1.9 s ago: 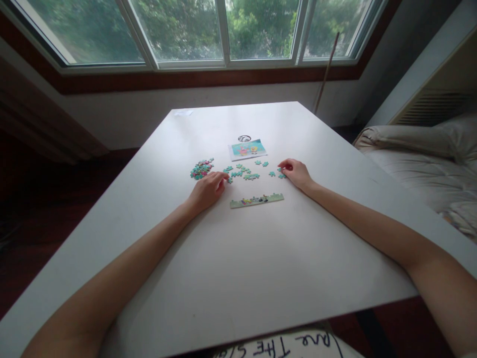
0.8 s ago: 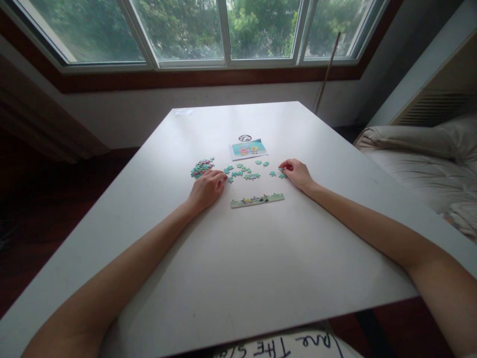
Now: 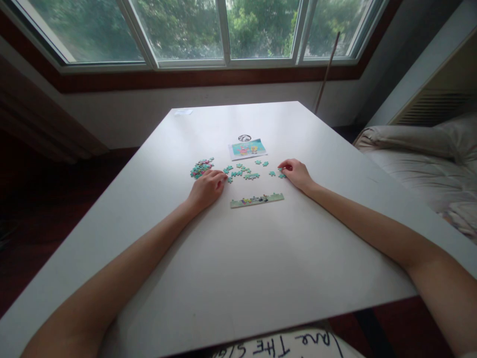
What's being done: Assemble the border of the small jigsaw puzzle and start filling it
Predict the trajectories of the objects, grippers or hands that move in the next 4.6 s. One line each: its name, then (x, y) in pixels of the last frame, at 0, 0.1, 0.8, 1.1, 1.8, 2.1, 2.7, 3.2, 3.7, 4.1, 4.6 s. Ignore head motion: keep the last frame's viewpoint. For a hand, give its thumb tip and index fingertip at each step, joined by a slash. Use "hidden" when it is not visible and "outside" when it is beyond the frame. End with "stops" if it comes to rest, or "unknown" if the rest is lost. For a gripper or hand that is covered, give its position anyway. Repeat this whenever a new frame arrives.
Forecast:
small teal jigsaw piece: (240, 166) (240, 166) (240, 166) (239, 165) (236, 162) (234, 155) (235, 169) (230, 174) stops
right hand: (285, 171)/(278, 169) (285, 171)/(278, 170) (264, 166)/(263, 167) (238, 167)/(235, 163) (239, 165)/(236, 163) (235, 158)/(233, 154) (234, 168)/(235, 168) (232, 174)/(231, 174) stops

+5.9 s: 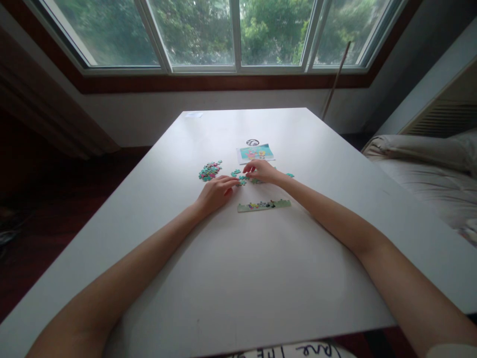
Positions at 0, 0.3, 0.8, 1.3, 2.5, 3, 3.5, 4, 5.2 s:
small teal jigsaw piece: (244, 175) (242, 170) (244, 168) (249, 168) (257, 178) hidden hidden hidden hidden
right hand: (247, 175)/(244, 174) (250, 171)/(243, 173) (253, 170)/(244, 170) (255, 170)/(248, 170) (260, 180)/(259, 180) (252, 177)/(247, 177) (247, 177)/(240, 180) (253, 177)/(246, 181) (254, 174)/(251, 176)

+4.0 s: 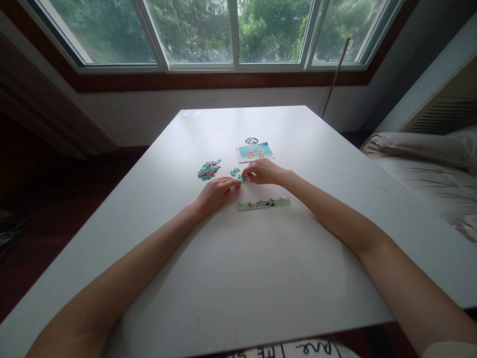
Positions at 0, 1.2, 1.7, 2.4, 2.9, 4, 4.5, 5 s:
joined teal jigsaw pieces: (244, 178) (249, 172) (242, 168) stops
teal jigsaw edge section: (235, 171) (235, 171) (227, 169) (227, 164) (239, 162) stops
left hand: (225, 190)/(240, 187) (226, 190)/(240, 187) (216, 183)/(226, 175) (219, 174)/(228, 167) (231, 170)/(238, 166) (238, 180)/(244, 175) stops
right hand: (251, 175)/(245, 180) (253, 172)/(250, 174) (262, 153)/(256, 155) (273, 169)/(273, 169) (278, 167)/(278, 167) (279, 171)/(276, 169) stops

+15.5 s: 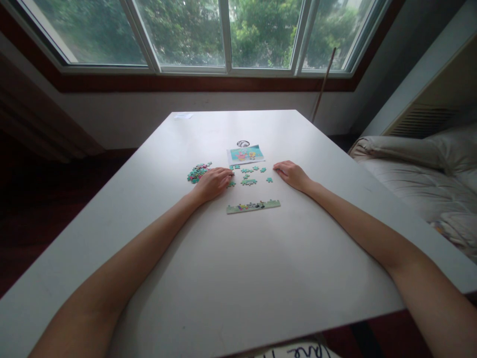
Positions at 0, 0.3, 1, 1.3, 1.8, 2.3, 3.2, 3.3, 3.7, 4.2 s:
right hand: (278, 171)/(272, 171) (278, 171)/(272, 171) (278, 171)/(272, 171) (278, 171)/(273, 171) (278, 171)/(272, 170) (278, 171)/(272, 171) (243, 177)/(249, 176) (244, 178)/(248, 176) (246, 177)/(243, 174) (244, 178)/(242, 175)

